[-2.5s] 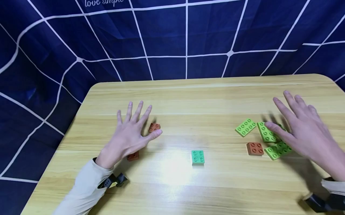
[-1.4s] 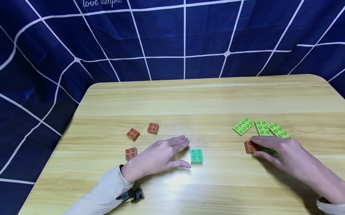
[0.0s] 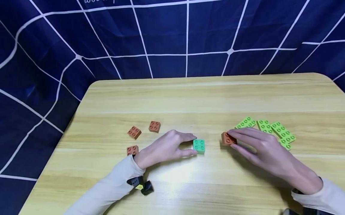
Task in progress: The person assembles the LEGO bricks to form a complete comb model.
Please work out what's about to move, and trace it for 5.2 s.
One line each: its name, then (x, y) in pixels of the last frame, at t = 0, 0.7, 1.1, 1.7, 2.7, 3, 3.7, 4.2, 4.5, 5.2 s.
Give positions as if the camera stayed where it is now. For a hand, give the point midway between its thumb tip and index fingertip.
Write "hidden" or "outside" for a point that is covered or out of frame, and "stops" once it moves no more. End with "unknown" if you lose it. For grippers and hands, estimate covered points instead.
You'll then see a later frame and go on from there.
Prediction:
brown square brick: (229, 139) (202, 141) (200, 142) (198, 142) (198, 144) (200, 145) (203, 145) stops
lime green rectangular plate: (282, 145) (282, 145) (282, 145) (282, 145) (282, 145) (282, 145) (281, 149) (278, 151) (267, 147) (216, 140)
left hand: (202, 148) (202, 146) (202, 145) (202, 146) (200, 152) (201, 152) (200, 155) (205, 158) (207, 153) (205, 146)
right hand: (237, 140) (209, 143) (206, 144) (205, 145) (211, 149) (211, 149) (289, 151) (284, 154) (271, 149) (220, 141)

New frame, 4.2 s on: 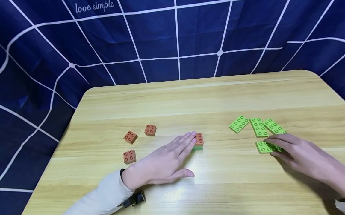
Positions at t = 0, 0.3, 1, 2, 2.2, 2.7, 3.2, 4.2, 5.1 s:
lime green rectangular plate: (270, 146) (258, 143) (209, 139) (203, 138) (202, 138) (202, 138) (201, 137) (197, 138) (197, 138)
left hand: (200, 158) (202, 152) (200, 146) (199, 147) (199, 147) (199, 149) (199, 152) (162, 132) (134, 140)
right hand: (276, 149) (263, 145) (214, 140) (205, 139) (204, 140) (209, 141) (212, 142) (211, 141) (206, 145)

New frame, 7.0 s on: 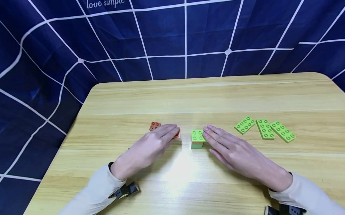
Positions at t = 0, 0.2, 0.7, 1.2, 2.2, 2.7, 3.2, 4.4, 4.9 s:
brown square brick: (175, 134) (180, 134) (191, 134) (197, 134) (198, 133) stops
left hand: (180, 136) (184, 136) (196, 137) (201, 137) (200, 139) (199, 141) (200, 142) stops
right hand: (212, 143) (212, 143) (212, 143) (212, 143) (209, 141) (210, 142) (211, 142) (209, 141) (239, 127)

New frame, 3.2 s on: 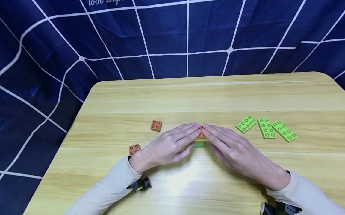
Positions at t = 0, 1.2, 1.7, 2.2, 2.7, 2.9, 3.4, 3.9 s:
lime green rectangular plate: (246, 124) (246, 124) (246, 125) (247, 125) (245, 128) (244, 128) (244, 123) (236, 123)
left hand: (202, 141) (201, 143) (202, 142) (202, 154) stops
right hand: (213, 140) (211, 140) (241, 126) (253, 123) (254, 127) (251, 127) (255, 123) (247, 125)

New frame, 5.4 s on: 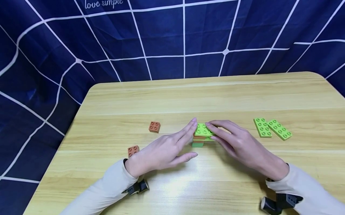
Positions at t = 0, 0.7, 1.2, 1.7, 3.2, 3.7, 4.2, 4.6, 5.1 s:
left hand: (202, 140) (203, 142) (203, 142) (203, 144) (201, 144) (202, 143) (191, 139) (161, 142) (141, 151)

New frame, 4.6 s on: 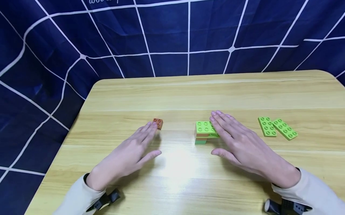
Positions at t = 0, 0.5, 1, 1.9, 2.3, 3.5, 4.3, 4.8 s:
brown square brick: (136, 147) (136, 147) (138, 148) (153, 142) (157, 141) (180, 133) (197, 128) (202, 125)
left hand: (163, 139) (144, 147) (143, 153) (158, 143) (163, 141) (186, 134) (203, 128) (208, 126)

